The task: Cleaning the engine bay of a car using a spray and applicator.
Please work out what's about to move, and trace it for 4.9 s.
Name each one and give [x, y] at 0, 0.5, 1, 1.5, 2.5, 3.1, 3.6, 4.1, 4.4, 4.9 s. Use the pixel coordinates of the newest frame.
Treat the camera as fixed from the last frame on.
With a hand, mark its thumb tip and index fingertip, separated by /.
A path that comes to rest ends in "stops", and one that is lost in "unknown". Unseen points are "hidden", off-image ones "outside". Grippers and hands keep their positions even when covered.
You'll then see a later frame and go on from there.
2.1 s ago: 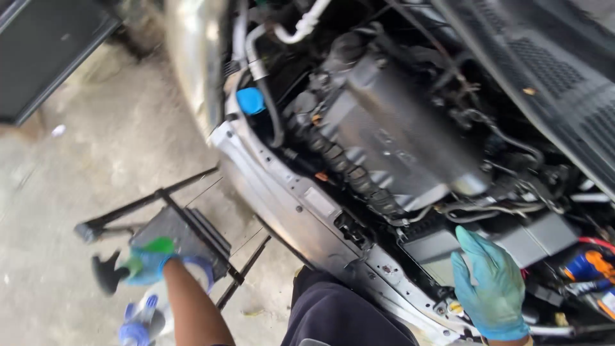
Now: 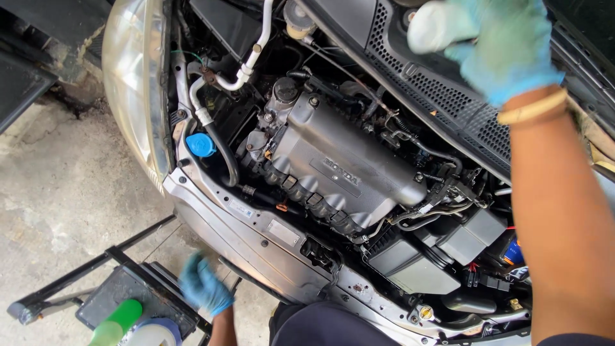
small clear spray bottle: hidden [303, 257] [281, 304] [280, 306] outside outside outside outside stops
round black foam applicator pad: hidden hidden outside outside [378, 310] [374, 303] [396, 333] [391, 332] stops
left hand: [200, 264]/[192, 259] [296, 248]/[321, 237] [288, 270]/[297, 267] [291, 276]/[299, 269] [316, 318]/[326, 315] outside outside outside outside outside

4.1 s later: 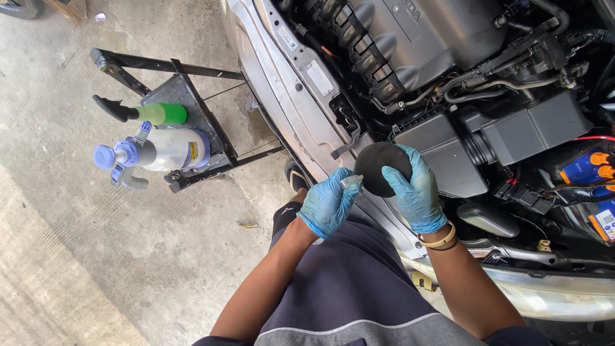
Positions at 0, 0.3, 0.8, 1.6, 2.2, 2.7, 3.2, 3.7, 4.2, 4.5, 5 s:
small clear spray bottle: [332, 202] [333, 202] [331, 200] [322, 205] [322, 206] [323, 206] [324, 203] [324, 202] [321, 201] [314, 200] [307, 183]
round black foam applicator pad: [382, 169] [382, 168] [380, 170] [373, 172] [377, 167] [377, 169] [378, 168] [378, 170] [373, 169] [366, 169] [357, 160]
left hand: [357, 185]/[360, 180] [358, 189]/[357, 181] [362, 194]/[361, 179] [359, 197]/[349, 186] [358, 201]/[352, 189] [360, 202]/[353, 190] [359, 199]/[354, 186] [363, 205]/[359, 184] [360, 204]/[347, 184] [355, 201]/[347, 183] [334, 185]/[328, 166]
right hand: [385, 169]/[391, 148] [383, 167]/[388, 150] [383, 170]/[387, 152] [378, 171]/[380, 155] [379, 166]/[384, 149] [380, 168]/[384, 151] [381, 167]/[385, 150] [382, 169]/[386, 151] [375, 170]/[380, 152] [368, 168]/[371, 153] [360, 162]/[366, 147]

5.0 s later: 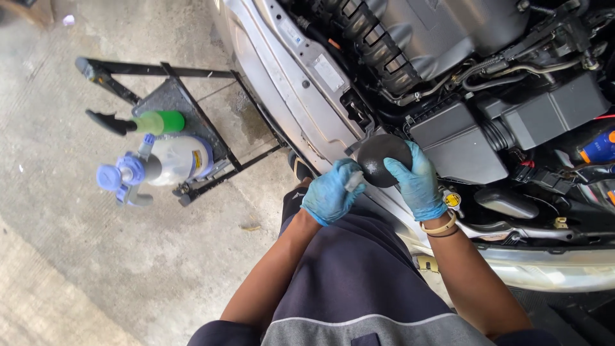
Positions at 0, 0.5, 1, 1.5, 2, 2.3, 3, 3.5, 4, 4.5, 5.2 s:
small clear spray bottle: [336, 189] [171, 98] [152, 92] [146, 100] [143, 89] stops
round black foam applicator pad: [383, 161] [356, 170] [355, 170] [351, 154] [393, 39] [349, 24] [352, 32] [348, 31] outside [321, 4] [323, 5]
left hand: [363, 188]/[355, 169] [189, 86]/[171, 74] [135, 81]/[133, 77] [142, 94]/[130, 89] [285, 77]/[259, 74] [295, 60]/[265, 50] [306, 53]/[278, 38] [307, 55]/[281, 40] [306, 57]/[280, 41] stops
right hand: [387, 162]/[391, 146] [359, 169]/[364, 159] [356, 170]/[364, 162] [355, 155]/[359, 142] [388, 44]/[397, 21] [353, 32]/[338, 19] [349, 47]/[341, 33] [346, 43]/[338, 36] [338, 4]/[321, 6] [325, 16]/[331, 14] [329, 10]/outside

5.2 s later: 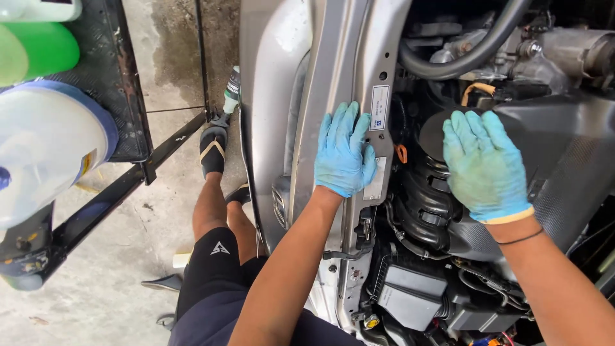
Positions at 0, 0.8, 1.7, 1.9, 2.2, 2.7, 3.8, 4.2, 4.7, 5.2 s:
round black foam applicator pad: [450, 136] [426, 100] [429, 120] [421, 96] [432, 163] [410, 113] [421, 157] [430, 135] [467, 126] [454, 120]
right hand: [452, 150]/[448, 119] [416, 102]/[424, 101] [474, 91]/[446, 75] [416, 114]/[424, 112] [438, 177]/[432, 152] [410, 141]/[412, 126] [414, 162]/[417, 145] [420, 146]/[422, 137] [460, 147]/[466, 124] [452, 136]/[462, 110]

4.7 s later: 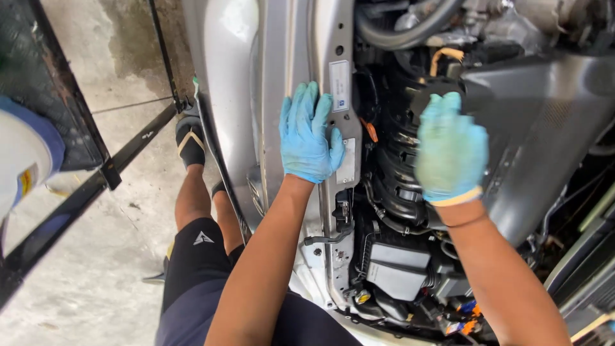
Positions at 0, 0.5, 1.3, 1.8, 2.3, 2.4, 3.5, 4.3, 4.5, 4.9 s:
round black foam applicator pad: [437, 108] [424, 102] [432, 101] [454, 146] [466, 130] [415, 149] [398, 141] [380, 102] [396, 139] [446, 190]
right hand: [432, 131]/[436, 106] [424, 119]/[432, 90] [414, 116]/[415, 87] [431, 153]/[425, 125] [449, 153]/[449, 128] [408, 166]/[405, 136] [397, 157]/[391, 122] [376, 122]/[370, 93] [399, 175]/[377, 150] [423, 199]/[410, 177]

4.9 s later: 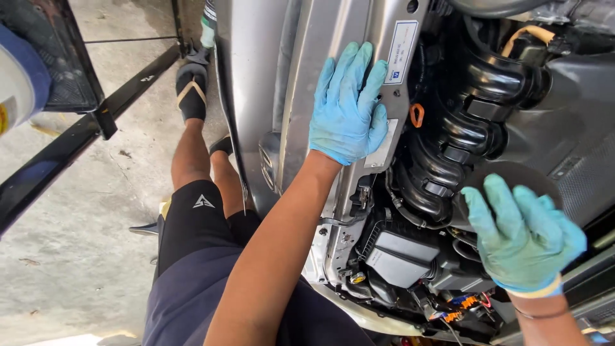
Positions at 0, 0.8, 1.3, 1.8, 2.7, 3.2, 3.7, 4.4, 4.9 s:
round black foam applicator pad: [509, 200] [453, 161] [508, 156] [485, 171] [496, 148] [419, 150] [441, 173] [451, 176] [447, 178]
right hand: [476, 204]/[468, 178] [443, 174]/[439, 155] [534, 173]/[525, 155] [458, 165]/[489, 145] [473, 168]/[471, 145] [404, 168]/[406, 144] [425, 187]/[424, 157] [433, 187]/[431, 155] [424, 197]/[418, 170]

